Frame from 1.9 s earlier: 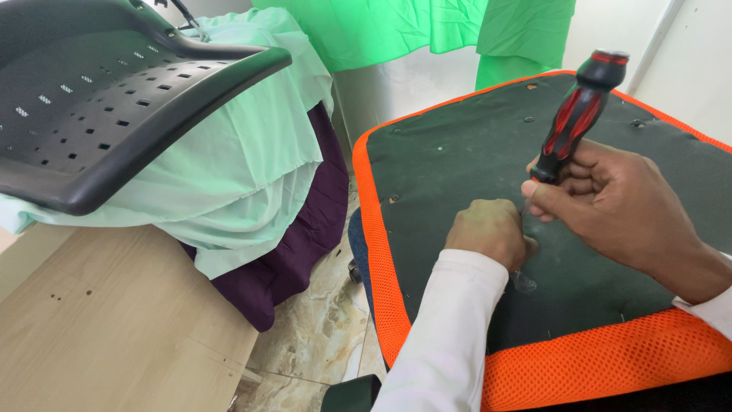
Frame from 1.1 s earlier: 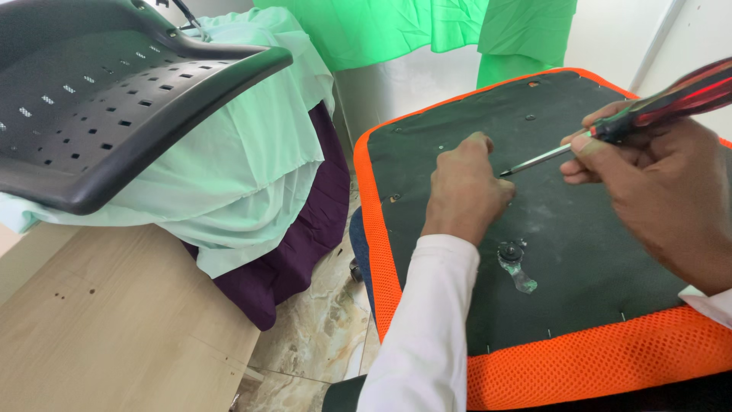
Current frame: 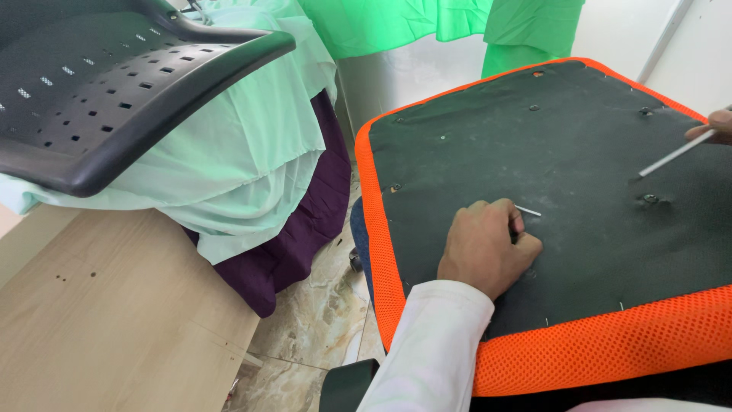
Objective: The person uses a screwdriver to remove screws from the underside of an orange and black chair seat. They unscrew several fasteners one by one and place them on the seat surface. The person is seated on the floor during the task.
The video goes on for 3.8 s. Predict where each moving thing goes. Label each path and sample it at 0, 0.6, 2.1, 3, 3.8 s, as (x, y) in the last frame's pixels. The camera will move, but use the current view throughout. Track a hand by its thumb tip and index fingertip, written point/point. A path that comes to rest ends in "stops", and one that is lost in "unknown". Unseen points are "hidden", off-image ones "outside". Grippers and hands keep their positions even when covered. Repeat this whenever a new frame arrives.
red and black screwdriver: (724, 125) (725, 131) (702, 127) (707, 119) (692, 109)
left hand: (522, 239)/(513, 236) (497, 245)/(487, 244) (620, 219)/(628, 205) (647, 210)/(641, 192) (654, 198)/(635, 186)
right hand: (665, 116)/(659, 136) (677, 134)/(669, 156) (661, 140)/(669, 118) (664, 130)/(693, 99) (663, 129)/(679, 91)

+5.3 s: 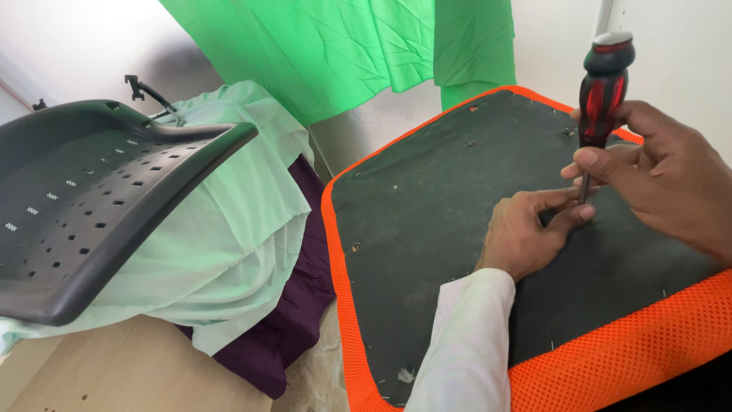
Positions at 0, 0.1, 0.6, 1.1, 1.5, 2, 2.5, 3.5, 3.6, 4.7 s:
red and black screwdriver: (594, 132) (600, 129) (592, 138) (607, 123) (615, 127) (620, 120) stops
left hand: (590, 210)/(588, 192) (594, 214)/(588, 202) (600, 216)/(590, 202) (602, 210)/(585, 199) (604, 214)/(585, 203) (604, 216)/(585, 206) (599, 209)/(582, 203) (600, 217)/(583, 200) (596, 216)/(587, 199) (606, 223)/(582, 213)
right hand: (584, 158)/(581, 125) (593, 150)/(588, 114) (589, 159)/(583, 127) (589, 134)/(589, 109) (582, 139)/(594, 106) (588, 133)/(606, 118) (592, 133)/(606, 92) (607, 126)/(617, 82) (607, 131)/(610, 89) (592, 134)/(605, 82)

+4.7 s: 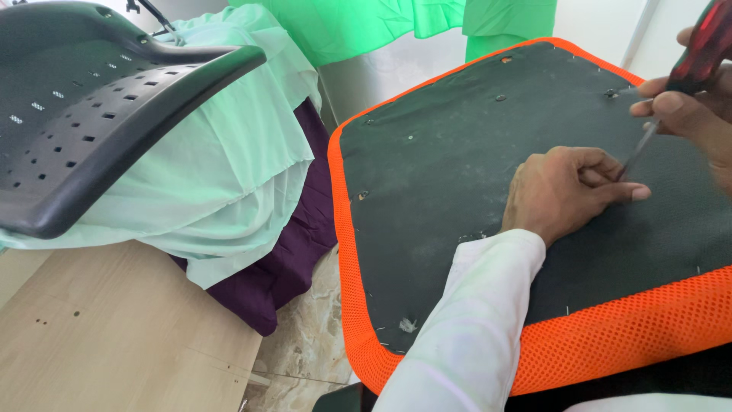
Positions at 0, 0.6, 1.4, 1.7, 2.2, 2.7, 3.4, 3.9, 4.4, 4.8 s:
red and black screwdriver: (682, 85) (653, 95) (673, 89) (686, 84) (691, 90) (692, 96) (692, 86) (701, 94) (715, 86) (722, 90)
left hand: (646, 197)/(618, 186) (642, 178)/(631, 182) (651, 181)/(627, 173) (652, 188)/(623, 177) (646, 197)/(620, 183) (652, 190)/(631, 177) (646, 197)/(613, 184) (651, 198)/(612, 183) (639, 190)/(630, 168) (642, 193)/(629, 177)
right hand: (650, 97)/(677, 37) (658, 105)/(645, 66) (660, 95)/(675, 53) (645, 95)/(673, 59) (645, 101)/(671, 66) (638, 110)/(669, 73) (653, 104)/(680, 66) (656, 99)/(678, 63) (673, 83)/(697, 50) (679, 87)/(704, 55)

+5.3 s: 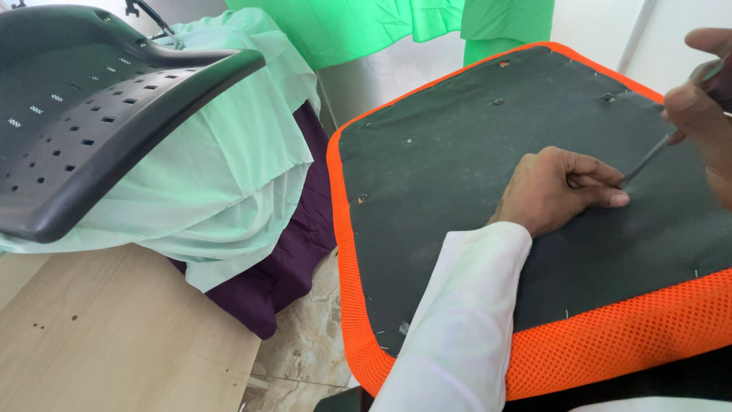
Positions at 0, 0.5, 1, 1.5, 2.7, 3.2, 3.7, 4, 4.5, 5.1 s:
red and black screwdriver: (705, 92) (670, 98) (652, 99) (647, 100) (649, 99) (662, 97) (671, 97) (653, 97) (659, 98) (655, 103)
left hand: (624, 202)/(618, 182) (634, 189)/(635, 172) (634, 192)/(620, 181) (638, 185)/(626, 173) (643, 192)/(627, 180) (647, 185)/(632, 170) (638, 194)/(628, 179) (642, 193)/(623, 181) (639, 197)/(621, 180) (644, 198)/(617, 188)
right hand: (654, 105)/(695, 65) (647, 111)/(659, 78) (646, 113)/(653, 75) (646, 99)/(641, 63) (640, 114)/(648, 68) (649, 114)/(664, 68) (637, 114)/(662, 56) (646, 103)/(652, 63) (659, 99)/(658, 61) (667, 102)/(659, 66)

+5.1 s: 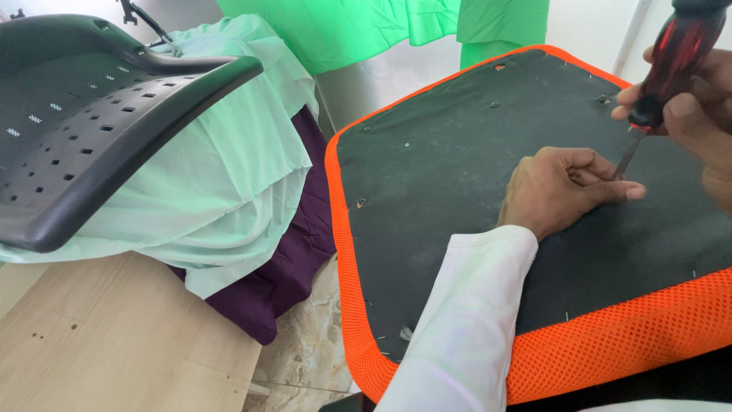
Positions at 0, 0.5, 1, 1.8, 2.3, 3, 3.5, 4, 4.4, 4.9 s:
left hand: (642, 198)/(615, 188) (641, 187)/(627, 177) (637, 184)/(622, 171) (633, 193)/(618, 179) (641, 199)/(619, 187) (639, 187)/(622, 174) (632, 185)/(623, 173) (637, 187)/(622, 173) (637, 193)/(611, 182) (640, 199)/(613, 187)
right hand: (664, 102)/(655, 67) (655, 105)/(657, 66) (653, 103)/(667, 49) (627, 103)/(641, 92) (640, 108)/(650, 64) (659, 103)/(652, 66) (658, 98)/(653, 56) (661, 94)/(653, 57) (652, 94)/(668, 50) (636, 107)/(647, 58)

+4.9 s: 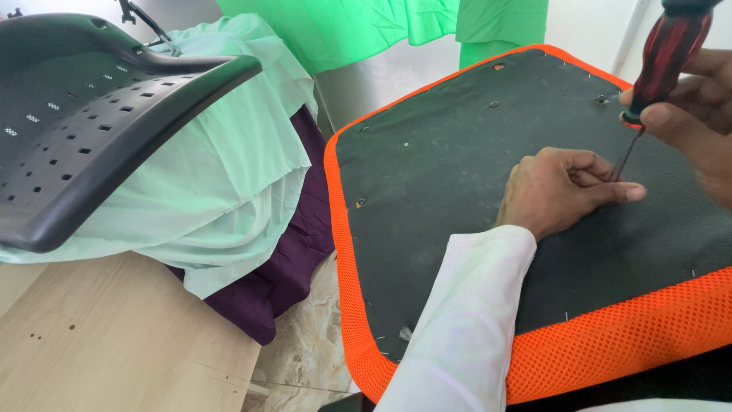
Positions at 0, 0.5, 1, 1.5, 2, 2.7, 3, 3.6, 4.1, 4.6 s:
red and black screwdriver: (644, 103) (657, 100) (654, 97) (641, 98) (676, 95) (645, 105) (640, 102) (642, 99) (647, 99) (652, 104)
left hand: (641, 199)/(614, 188) (638, 195)/(615, 183) (640, 192)/(612, 182) (634, 182)/(622, 174) (631, 186)/(619, 176) (634, 191)/(618, 179) (633, 187)/(625, 175) (636, 184)/(623, 170) (640, 182)/(620, 175) (638, 188)/(622, 175)
right hand: (637, 108)/(648, 59) (649, 98)/(660, 54) (670, 94)/(663, 61) (652, 101)/(650, 66) (649, 103)/(658, 64) (627, 124)/(643, 77) (654, 99)/(639, 65) (653, 106)/(644, 71) stops

